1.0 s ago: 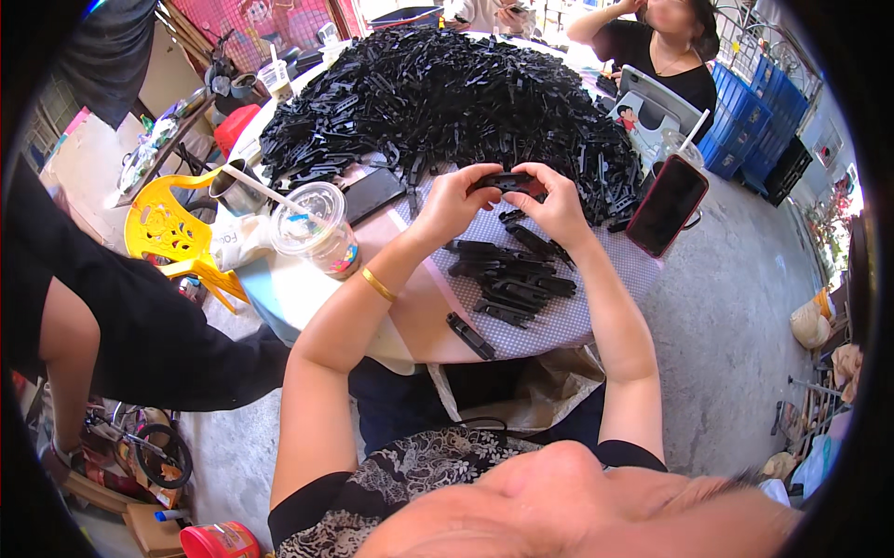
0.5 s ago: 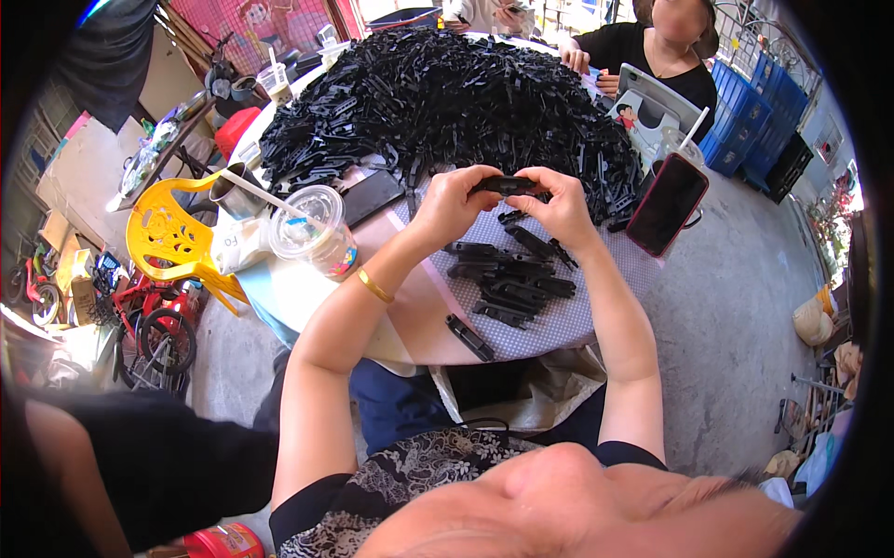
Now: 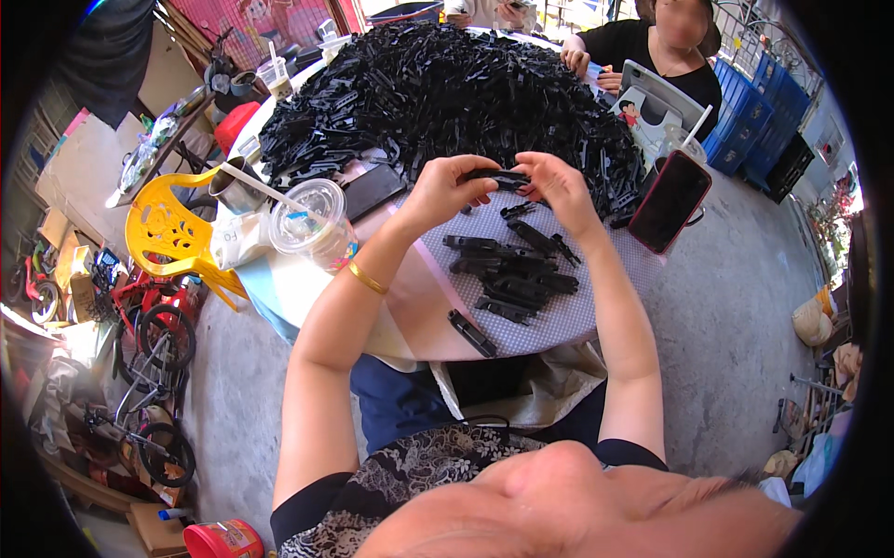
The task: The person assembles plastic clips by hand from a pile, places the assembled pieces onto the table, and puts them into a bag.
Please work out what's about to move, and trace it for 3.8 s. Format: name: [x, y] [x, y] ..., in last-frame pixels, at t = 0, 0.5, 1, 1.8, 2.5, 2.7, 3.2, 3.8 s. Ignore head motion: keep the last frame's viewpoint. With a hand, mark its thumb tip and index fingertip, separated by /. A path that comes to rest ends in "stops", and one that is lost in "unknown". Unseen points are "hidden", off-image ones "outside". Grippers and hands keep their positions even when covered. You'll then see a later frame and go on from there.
black plastic clip: [496, 177] [514, 239] [514, 239] [514, 239] [514, 239] [514, 239] [514, 239] hidden
black plastic clip: hidden hidden hidden [485, 175] [504, 180] [508, 178] [502, 180] [486, 187]
small black clip insert: [518, 211] [511, 209] [495, 198] [503, 180] hidden hidden hidden hidden
left hand: [491, 190]/[497, 169] [484, 190]/[483, 186] [432, 164]/[419, 159] [498, 192]/[486, 160] [493, 190]/[496, 166] [496, 188]/[500, 167] [492, 189]/[494, 169] [485, 191]/[486, 178]
right hand: [525, 175]/[520, 164] [518, 216]/[514, 204] [506, 203]/[500, 196] [509, 188]/[504, 174] [506, 198]/[512, 169] [509, 195]/[515, 170] [509, 193]/[515, 166] [504, 279]/[513, 219]

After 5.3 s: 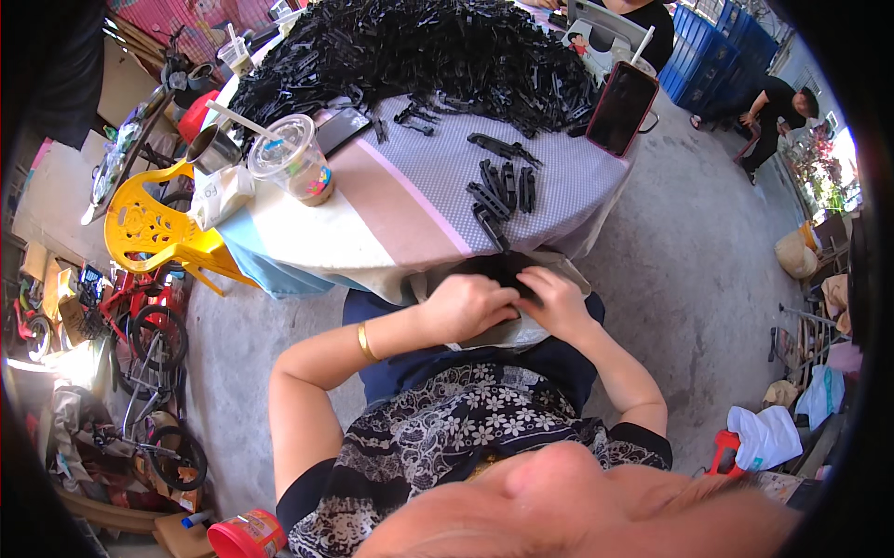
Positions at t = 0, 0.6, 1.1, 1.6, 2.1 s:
small bunch of assembled black clips: [500, 198] [489, 203] [524, 260] hidden hidden
clear plastic cup with straw: [293, 160] [293, 160] [293, 160] [290, 163] [372, 167]
left hand: [504, 306]/[511, 288] [493, 169]/[493, 165] [514, 300]/[523, 269] [315, 179]/[261, 174] [390, 206]/[338, 160]
right hand: [520, 308]/[522, 278] [484, 224]/[492, 180] [515, 295]/[513, 274] [504, 297]/[501, 283] [470, 210]/[473, 173]

